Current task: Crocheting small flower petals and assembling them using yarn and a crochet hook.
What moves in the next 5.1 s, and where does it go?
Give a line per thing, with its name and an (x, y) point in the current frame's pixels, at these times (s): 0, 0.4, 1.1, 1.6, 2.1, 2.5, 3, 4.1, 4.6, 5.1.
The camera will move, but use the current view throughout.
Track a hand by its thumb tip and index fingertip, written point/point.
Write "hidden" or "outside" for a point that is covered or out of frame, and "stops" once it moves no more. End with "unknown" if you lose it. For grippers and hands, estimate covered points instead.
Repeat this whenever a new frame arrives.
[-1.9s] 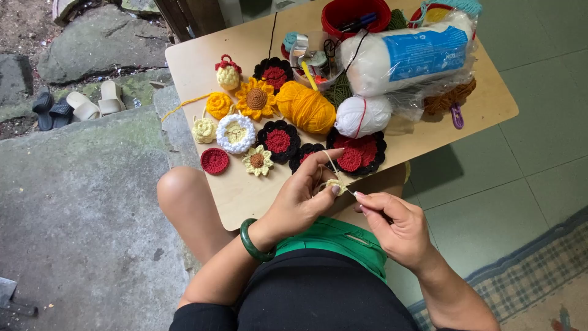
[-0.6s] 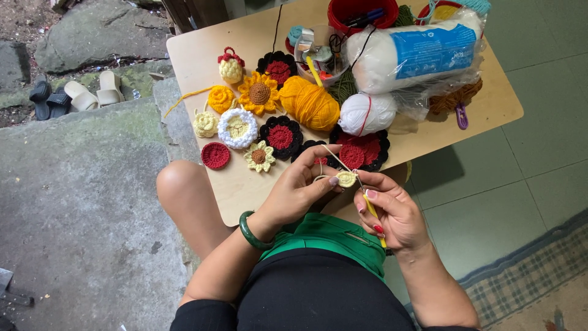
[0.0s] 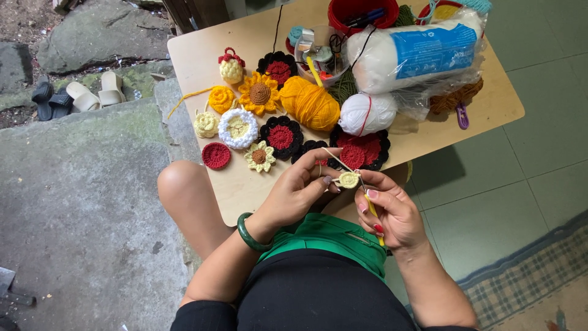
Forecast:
small pale yellow crochet piece: (348, 180) (349, 190) (343, 185) (344, 192) (341, 198) (343, 194) (339, 186) stops
yellow-handled crochet hook: (372, 211) (372, 213) (367, 213) (363, 214) (360, 214) (362, 211) (360, 206) stops
left hand: (328, 181)/(341, 149) (326, 181)/(339, 152) (341, 191)/(338, 143) (335, 192)/(345, 155) (333, 193)/(347, 163) (339, 190)/(342, 162) (327, 186)/(333, 155) (334, 183)/(332, 154) (336, 186)/(332, 152) (336, 188)/(332, 154)
right hand: (371, 194)/(359, 171) (371, 203)/(360, 180) (365, 203)/(356, 182) (357, 213)/(351, 201) (355, 220)/(340, 214) (354, 226)/(339, 209) (352, 215)/(338, 202) (355, 212)/(340, 200) stops

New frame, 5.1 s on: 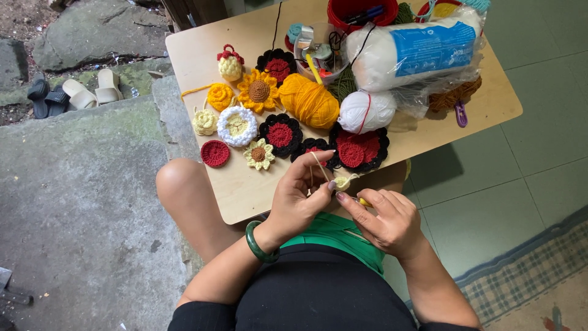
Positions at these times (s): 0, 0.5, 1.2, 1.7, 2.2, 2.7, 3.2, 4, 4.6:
left hand: (336, 186)/(332, 152) (334, 185)/(332, 156) (332, 184)/(332, 155) (339, 190)/(332, 155) (342, 191)/(333, 159) (341, 197)/(333, 160) (339, 195)/(339, 156) (336, 194)/(332, 152) (338, 186)/(324, 143)
right hand: (355, 209)/(340, 198) (354, 211)/(340, 201) (355, 212)/(342, 201) (353, 213)/(338, 202) (357, 207)/(348, 199) (356, 201)/(341, 195) (357, 195)/(348, 185) (368, 196)/(358, 175) (363, 197)/(353, 174)

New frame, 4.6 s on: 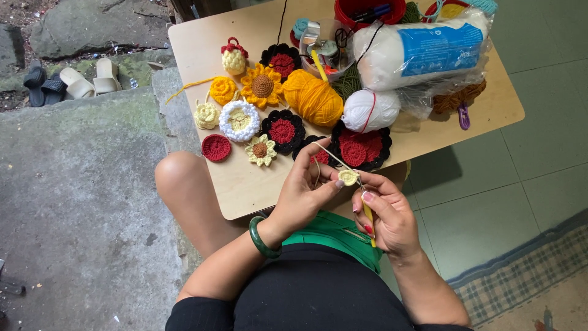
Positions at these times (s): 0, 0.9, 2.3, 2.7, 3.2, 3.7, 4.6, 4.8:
small pale yellow crochet piece: (347, 177) (350, 185) (335, 189) (337, 193) (335, 199) (337, 192) stops
yellow-handled crochet hook: (368, 211) (372, 212) (366, 218) (365, 215) (360, 210) (361, 203) (356, 201) (355, 201)
left hand: (341, 184)/(329, 140) (334, 189)/(329, 170) (341, 197)/(345, 162) (337, 196)/(336, 154) (333, 200)/(336, 156) (332, 193)/(332, 149) stops
right hand: (366, 196)/(357, 172) (370, 199)/(359, 175) (358, 202)/(349, 186) (356, 202)/(347, 187) (364, 211)/(343, 198) (364, 202)/(344, 188) (358, 201)/(340, 190) (358, 201)/(339, 188)

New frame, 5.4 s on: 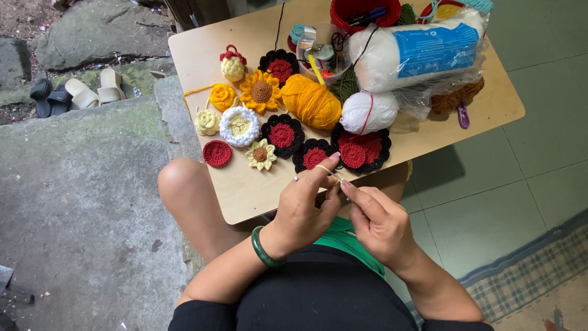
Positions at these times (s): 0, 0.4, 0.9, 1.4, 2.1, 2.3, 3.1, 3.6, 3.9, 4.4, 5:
yellow-handled crochet hook: hidden hidden hidden hidden (364, 206) (369, 213) (361, 209) (373, 207) (372, 217) (374, 214) (369, 208)
left hand: (334, 185)/(337, 158) (337, 183)/(339, 164) (338, 185)/(334, 171) (348, 194)/(331, 142) (337, 190)/(337, 139) (343, 196)/(349, 147) (344, 190)/(337, 143) (340, 192)/(339, 146) (338, 196)/(344, 154) (346, 195)/(349, 153) (340, 196)/(345, 157)
right hand: (355, 199)/(339, 187) (355, 197)/(340, 183) (354, 199)/(343, 185) (353, 199)/(347, 189) (363, 204)/(348, 186) (365, 206)/(352, 184) (358, 200)/(357, 189) (363, 207)/(356, 199) (369, 213)/(359, 205) (371, 208)/(359, 190) (365, 207)/(349, 197)

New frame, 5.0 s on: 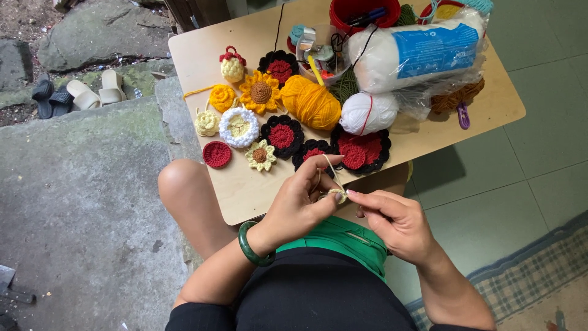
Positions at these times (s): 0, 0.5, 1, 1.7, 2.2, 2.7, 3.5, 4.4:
small pale yellow crochet piece: (339, 196) (337, 185) (345, 181) (337, 183) (343, 187) (348, 182) (340, 183) (340, 184)
yellow-handled crochet hook: (367, 209) (358, 201) (357, 203) (361, 196) (371, 211) (362, 213) (372, 203) (374, 205)
left hand: (339, 197)/(343, 158) (335, 186)/(338, 157) (347, 186)/(327, 146) (337, 186)/(336, 141) (349, 194)/(352, 149) (350, 189)/(343, 147) (343, 190)/(341, 148) (340, 187)/(344, 153)
right hand: (364, 208)/(348, 197) (363, 199)/(341, 185) (358, 192)/(353, 177) (368, 197)/(346, 180) (366, 202)/(355, 182) (363, 194)/(361, 177) (365, 203)/(360, 196) (367, 208)/(360, 200)

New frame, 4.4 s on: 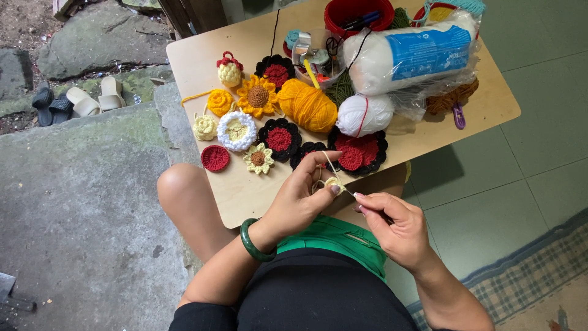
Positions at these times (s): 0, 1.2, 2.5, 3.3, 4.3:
small pale yellow crochet piece: (334, 185) (342, 200) (343, 182) (346, 183) (341, 179)
yellow-handled crochet hook: (369, 206) (365, 210) (355, 197) (354, 206) (357, 195)
left hand: (335, 188)/(338, 154) (340, 197)/(344, 167) (342, 188)/(342, 158) (344, 186)/(326, 145) (333, 178)/(343, 142)
right hand: (362, 209)/(355, 201) (371, 211)/(351, 199) (360, 197)/(344, 187) (357, 196)/(354, 180) (362, 196)/(344, 176)

